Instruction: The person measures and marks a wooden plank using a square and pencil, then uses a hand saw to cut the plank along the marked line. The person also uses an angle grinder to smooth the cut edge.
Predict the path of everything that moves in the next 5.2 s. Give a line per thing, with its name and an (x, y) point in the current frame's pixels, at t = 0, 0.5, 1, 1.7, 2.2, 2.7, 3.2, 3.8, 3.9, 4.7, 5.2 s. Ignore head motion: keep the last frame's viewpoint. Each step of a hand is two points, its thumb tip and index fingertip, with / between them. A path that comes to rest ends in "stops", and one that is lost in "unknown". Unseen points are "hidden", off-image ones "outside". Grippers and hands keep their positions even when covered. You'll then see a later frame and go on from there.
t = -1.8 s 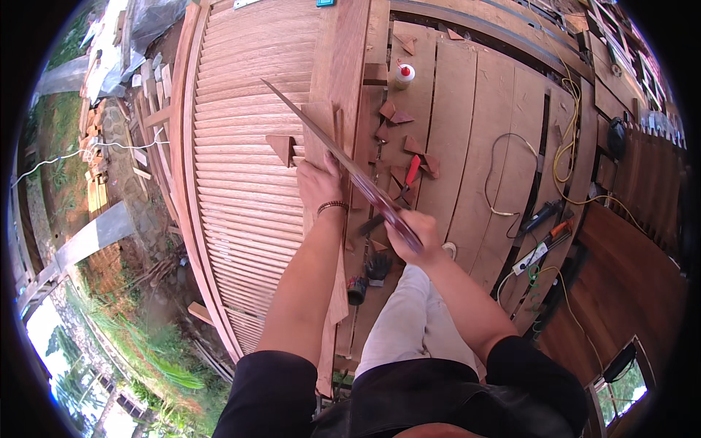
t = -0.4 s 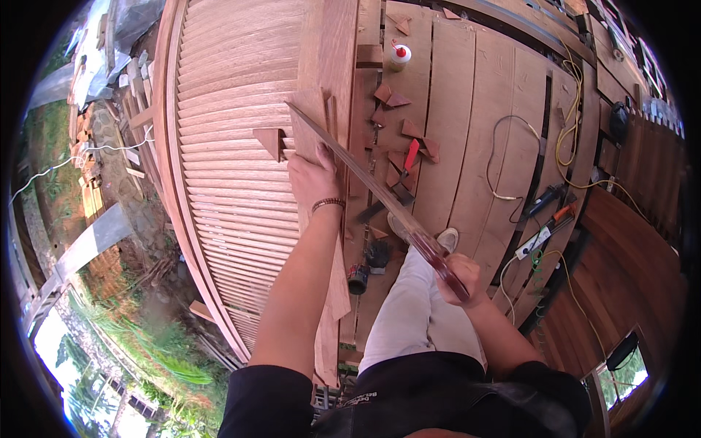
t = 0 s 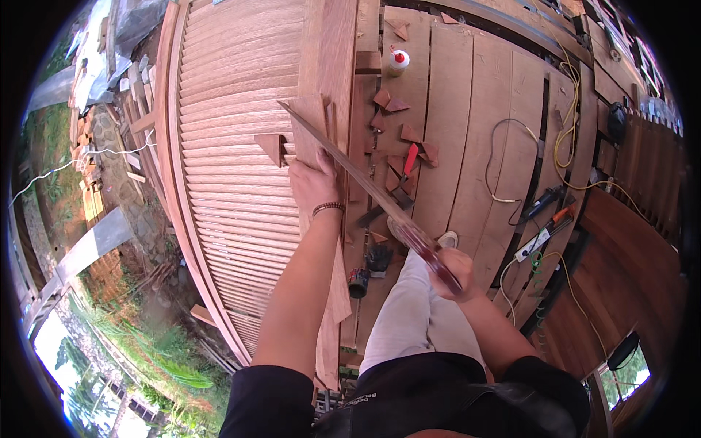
hand saw with red-brown handle: (375, 193) (386, 203) (368, 180) (374, 183) (549, 235) (597, 204) (628, 179) outside outside (275, 77) (227, 28)
wooden plank with mitred ends: (320, 199) (320, 202) (322, 198) (323, 206) (331, 190) (310, 226) (383, 203) (314, 146) (286, 136) (441, 137) outside
left hand: (321, 146)/(303, 162) (322, 151)/(304, 167) (323, 148)/(305, 165) (326, 144)/(306, 158) (352, 158)/(312, 157) (330, 244)/(298, 239) (420, 201)/(358, 212) (378, 147)/(322, 180) (348, 131)/(288, 173) (497, 170)/(440, 183) (315, 3)/outside
right hand: (419, 251)/(419, 247) (427, 259)/(428, 257) (418, 247)/(419, 241) (422, 252)/(425, 248) (541, 281)/(543, 282) (565, 298)/(566, 300) (620, 198)/(618, 192) (558, 94)/(539, 72) (536, 67)/(514, 50) (379, 48)/(372, 55) outside

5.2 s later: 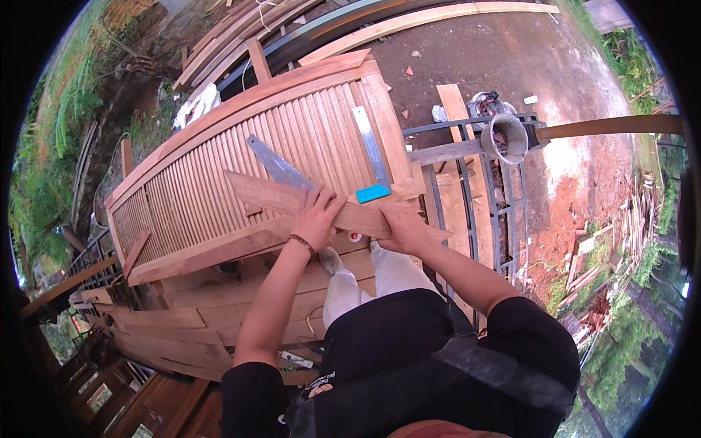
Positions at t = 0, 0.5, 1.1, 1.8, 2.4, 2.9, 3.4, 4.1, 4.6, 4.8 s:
wooden plank with mitred ends: (337, 212) (389, 131) (390, 126) (390, 134) (388, 135) (388, 132) (387, 135) (358, 159) (340, 221) (377, 157)
left hand: (330, 225)/(342, 195) (346, 289)/(340, 272) (333, 300)/(326, 289) (331, 299)/(325, 291) (331, 295)/(326, 288) (329, 295)/(325, 289) (330, 293)/(327, 287) (358, 221)/(340, 203) (345, 231)/(356, 203) (352, 220)/(344, 185)
right hand: (381, 239)/(382, 207) (393, 174)/(411, 159) (389, 165)/(410, 147) (392, 162)/(417, 148) (387, 172)/(408, 159) (387, 174)/(406, 158) (385, 173)/(407, 159) (370, 224)/(370, 201) (399, 238)/(387, 209) (400, 206)/(408, 180)

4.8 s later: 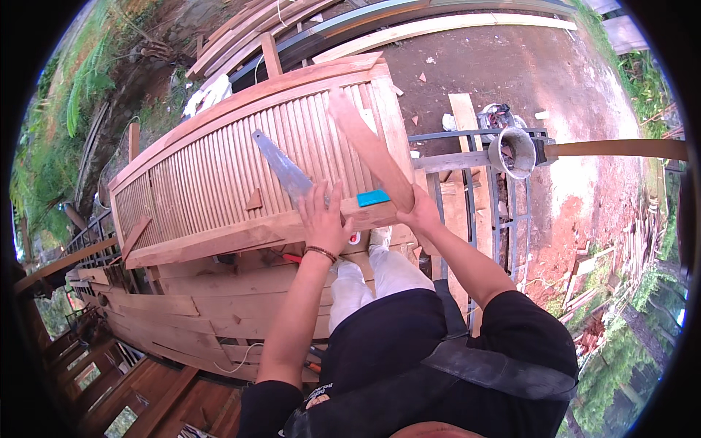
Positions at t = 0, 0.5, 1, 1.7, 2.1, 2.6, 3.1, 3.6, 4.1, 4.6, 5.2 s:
wooden plank with mitred ends: (380, 161) (392, 130) (394, 132) (395, 132) (396, 139) (402, 147) (398, 152) (395, 150) (390, 149) (389, 151) (395, 157)
steel try square with blue handle: (377, 182) (377, 182) (377, 182) (377, 182) (377, 182) (377, 182) (377, 182) (377, 182) (377, 182) (377, 182) (380, 163)
left hand: (349, 223)/(343, 188) (328, 317)/(318, 303) (331, 306)/(322, 295) (331, 312)/(324, 303) (334, 306)/(329, 298) (343, 309)/(338, 300) (348, 302)/(344, 292) (361, 255)/(361, 244) (403, 228)/(398, 204) (402, 228)/(397, 206) (387, 218)/(380, 196)
right hand: (399, 213)/(409, 187) (390, 163)/(409, 146) (391, 162)/(408, 145) (390, 161)/(408, 146) (390, 161)/(410, 147) (390, 159)/(411, 148) (400, 151)/(414, 144) (392, 155)/(405, 155) (390, 153)/(407, 141) (386, 160)/(410, 143) (389, 162)/(407, 154)

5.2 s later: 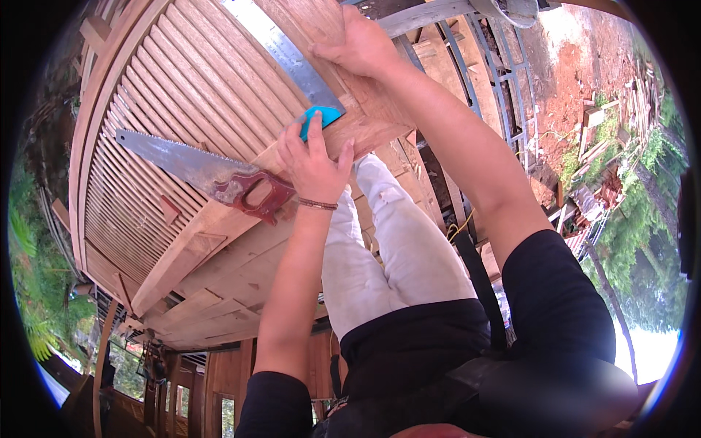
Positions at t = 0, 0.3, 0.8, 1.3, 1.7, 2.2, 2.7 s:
wooden plank with mitred ends: (323, 38) (307, 23) (297, 22) (283, 39) (291, 24) (282, 9) (277, 8)
steel try square with blue handle: (294, 64) (260, 84) (240, 71) stops
left hand: (350, 142)/(322, 115) (307, 138)/(283, 119) (313, 4)/(237, 7) (298, 11)/(232, 9) (305, 15)/(241, 6) (308, 22)/(244, 10) (305, 23)/(242, 11)
right hand: (314, 53)/(343, 26) (327, 75)/(354, 38) (352, 114)/(371, 82) (406, 64)/(392, 66) (351, 61)/(344, 66) (330, 112)/(354, 67) (328, 110)/(352, 68)

